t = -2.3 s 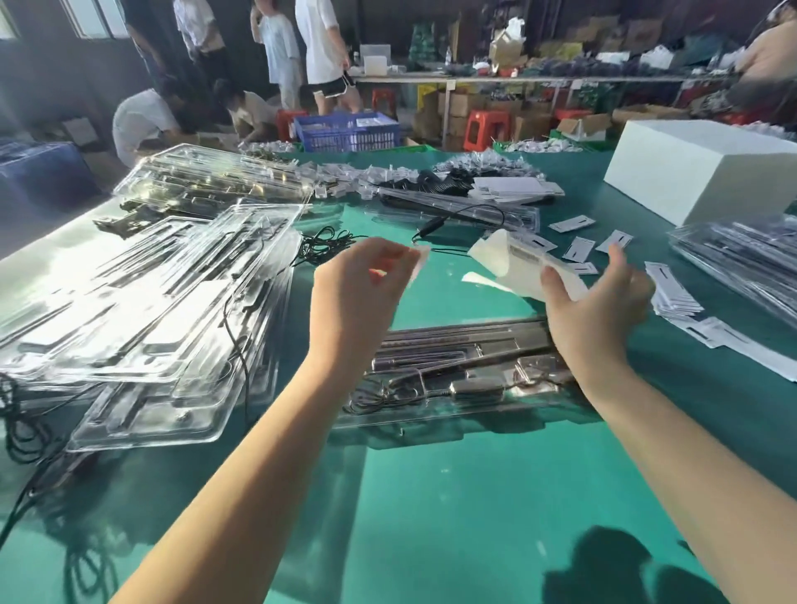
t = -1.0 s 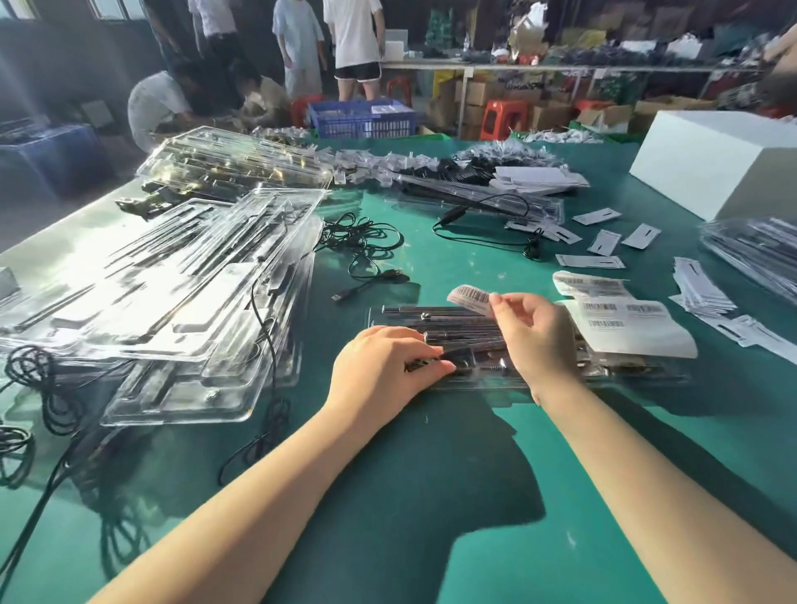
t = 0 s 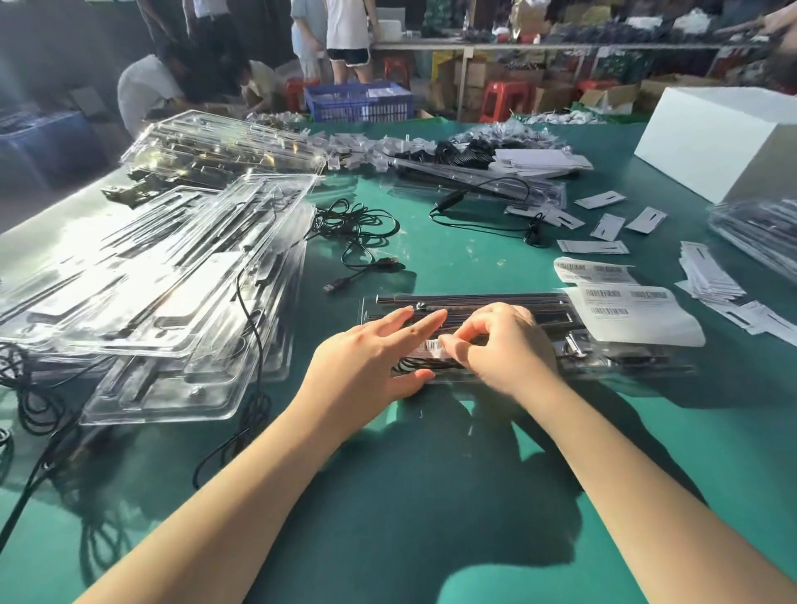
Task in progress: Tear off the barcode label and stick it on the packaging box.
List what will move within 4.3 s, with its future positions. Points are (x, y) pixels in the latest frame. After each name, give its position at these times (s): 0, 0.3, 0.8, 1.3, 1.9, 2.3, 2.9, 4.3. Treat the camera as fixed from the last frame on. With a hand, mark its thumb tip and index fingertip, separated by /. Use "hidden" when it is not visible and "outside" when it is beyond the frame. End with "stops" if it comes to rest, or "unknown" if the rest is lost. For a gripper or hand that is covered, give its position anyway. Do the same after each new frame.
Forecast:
white barcode label sheet: (626, 308) (626, 308) (626, 308) (545, 246) (501, 264) stops
clear plastic package with black rods and white insert: (523, 338) (523, 338) (523, 338) (523, 338) (518, 329) (495, 244) (498, 338) (525, 342)
left hand: (430, 373)/(438, 312) (424, 375)/(422, 351) (421, 367)/(411, 354) (443, 381)/(436, 320) (436, 376)/(424, 345) (415, 298)/(334, 235) (464, 309)/(456, 313) (500, 329)/(509, 331)
right hand: (438, 334)/(456, 350) (436, 337)/(456, 352) (480, 336)/(507, 318) (559, 269)/(579, 233) (527, 381)/(518, 327) (528, 205)/(515, 198) (511, 261)/(499, 286) (503, 338)/(524, 279)

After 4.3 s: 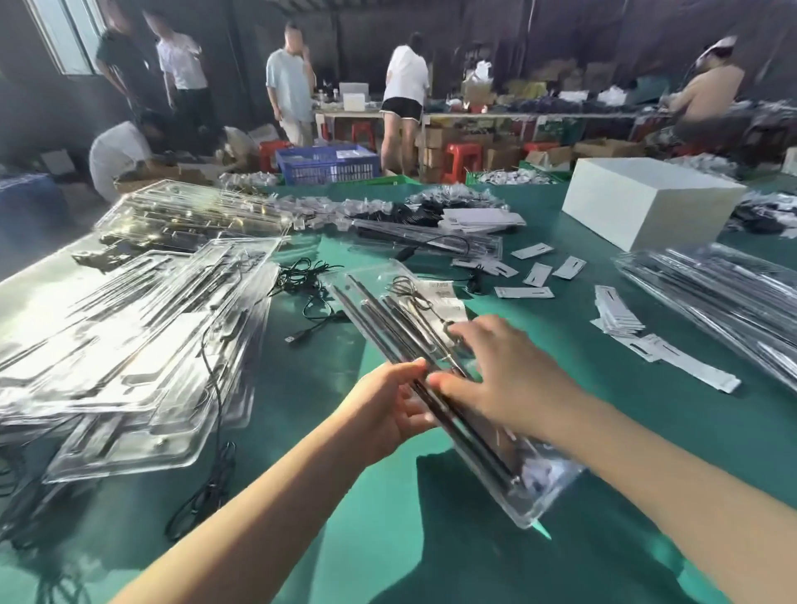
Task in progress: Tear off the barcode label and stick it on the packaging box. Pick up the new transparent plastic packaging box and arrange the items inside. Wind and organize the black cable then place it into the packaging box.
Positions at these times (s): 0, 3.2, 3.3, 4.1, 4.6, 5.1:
clear plastic package with black rods: (168, 329) (401, 231) (407, 248) (401, 334) (396, 388) (398, 393)
black cable: (209, 486) (390, 489) (417, 491) (582, 414) (491, 290) (451, 330)
left hand: (433, 370)/(444, 371) (342, 280)/(379, 311) (365, 276)/(384, 288) unknown
right hand: (433, 378)/(452, 327) (446, 233)/(426, 246) (454, 246)/(434, 259) (559, 386)/(553, 390) (473, 292)/(473, 275) (447, 343)/(446, 321)

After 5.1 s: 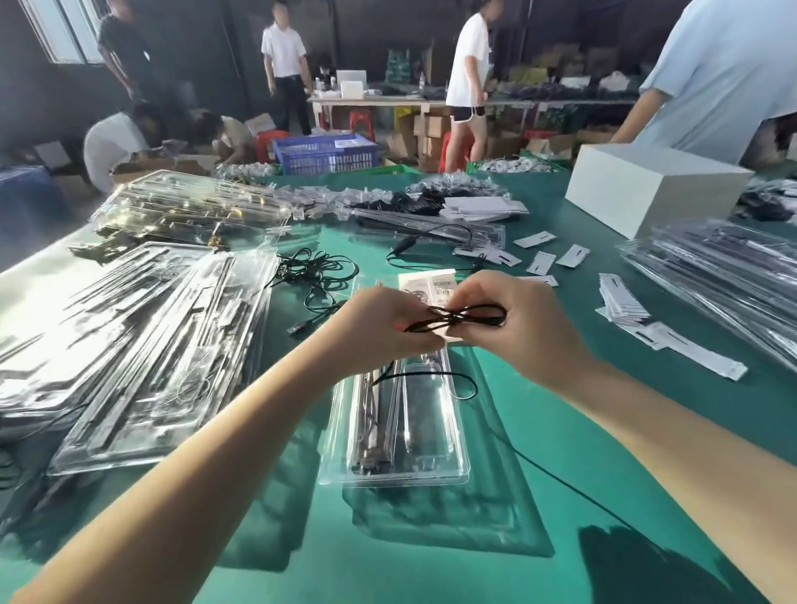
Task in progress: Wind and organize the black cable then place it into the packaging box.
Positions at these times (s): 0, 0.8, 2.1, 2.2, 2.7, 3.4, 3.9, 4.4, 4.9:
black cable: (455, 319) (439, 355) (447, 362) (445, 363) (439, 369) (445, 373) stops
left hand: (446, 338)/(450, 329) (430, 344)/(434, 335) (442, 359)/(448, 349) (443, 359)/(448, 347) (442, 366)/(440, 351) (443, 380)/(444, 353) (443, 385)/(441, 362) (455, 377)/(452, 367) (450, 378)/(444, 366)
right hand: (451, 332)/(449, 310) (439, 366)/(440, 341) (445, 360)/(439, 344) (450, 354)/(441, 342) (447, 355)/(442, 346) (460, 363)/(446, 365) (452, 366)/(443, 373) (455, 353)/(448, 354) (459, 344)/(452, 340)

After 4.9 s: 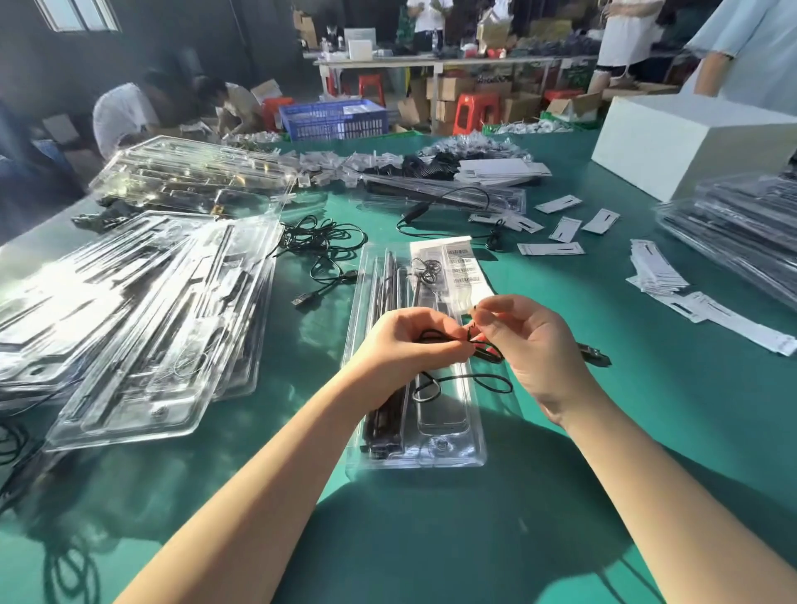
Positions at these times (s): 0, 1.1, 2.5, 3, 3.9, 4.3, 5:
black cable: (463, 351) (457, 347) (472, 363) (463, 359) (449, 322) (454, 314) (450, 339)
left hand: (467, 353)/(461, 339) (465, 343)/(468, 315) (482, 347)/(483, 348) (477, 357)/(472, 359) (450, 306)/(446, 307) (453, 322)/(454, 312) (459, 333)/(455, 304)
right hand: (478, 314)/(471, 311) (467, 329)/(466, 327) (466, 349)/(460, 339) (465, 327)/(467, 338) (463, 304)/(464, 323) (458, 321)/(464, 316) (491, 335)/(486, 337)

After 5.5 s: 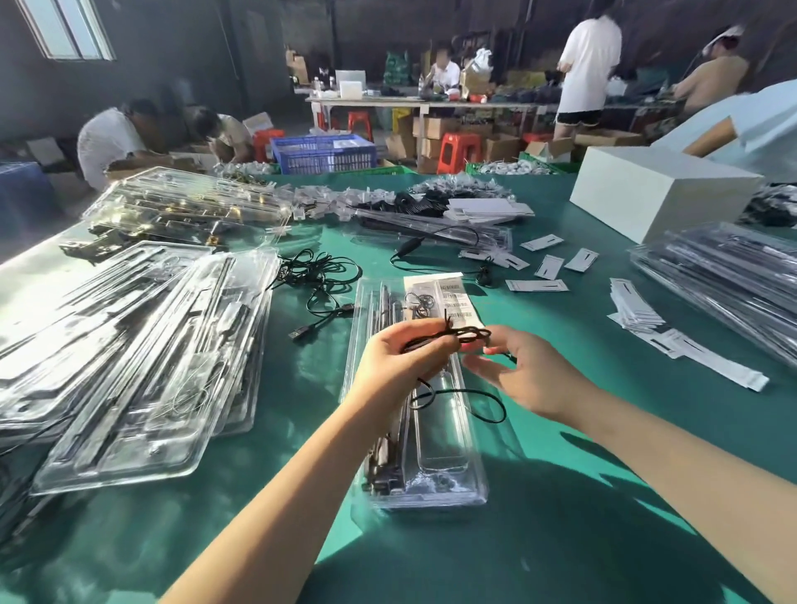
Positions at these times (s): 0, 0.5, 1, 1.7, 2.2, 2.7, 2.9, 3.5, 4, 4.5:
black cable: (451, 342) (460, 350) (416, 287) (391, 303) (416, 312) (422, 314) (410, 316) (460, 346) (455, 357) (448, 378)
left hand: (459, 343)/(454, 324) (467, 339)/(468, 350) (434, 270)/(441, 264) (367, 228)/(397, 258) (445, 278)/(438, 304) (454, 282)/(457, 310) (415, 263)/(427, 299) (489, 353)/(454, 361) (491, 373)/(466, 363) (489, 366)/(498, 359)
right hand: (455, 362)/(451, 343) (470, 309)/(469, 312) (473, 287)/(460, 271) (405, 431)/(414, 397) (482, 328)/(476, 342) (458, 326)/(453, 350) (446, 378)/(448, 374) (450, 385)/(474, 378) (476, 375)/(484, 324) (492, 357)/(486, 343)

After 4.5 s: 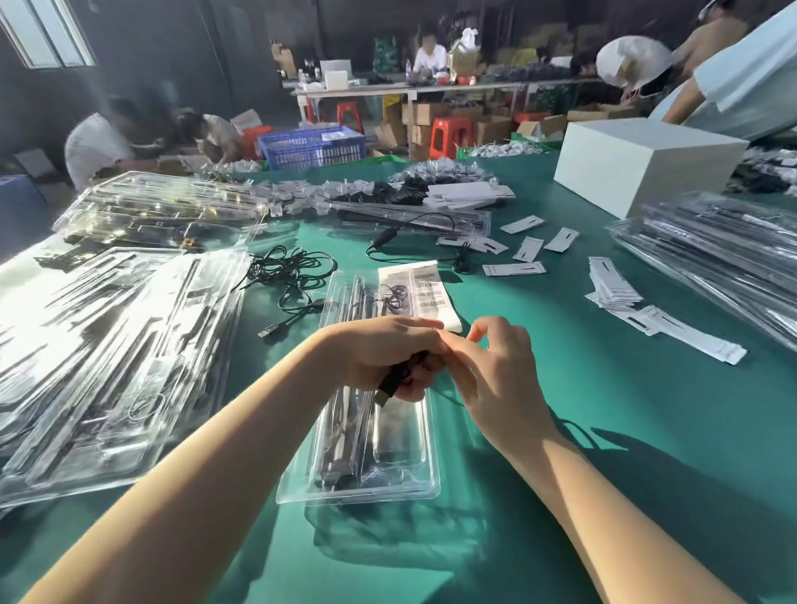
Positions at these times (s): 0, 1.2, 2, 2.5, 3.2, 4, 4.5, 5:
clear plastic package with black rods: (369, 382) (370, 373) (381, 358) (375, 362) (368, 364) (371, 364) stops
black cable: (408, 369) (454, 341) (467, 332) (475, 331) (424, 382) (408, 421) (409, 416) (410, 410)
left hand: (449, 355)/(459, 347) (451, 472)/(411, 364) (417, 439)/(404, 446) (437, 472)/(438, 438) (383, 408)/(379, 420) (402, 461)/(402, 402) (397, 435)/(422, 379) (385, 404)/(392, 362)
right hand: (452, 345)/(448, 331) (469, 340)/(468, 337) (476, 342)/(465, 331) (474, 343)/(469, 335) (436, 371)/(423, 353) (439, 392)/(402, 384) (421, 404)/(408, 394) (417, 404)/(401, 388)

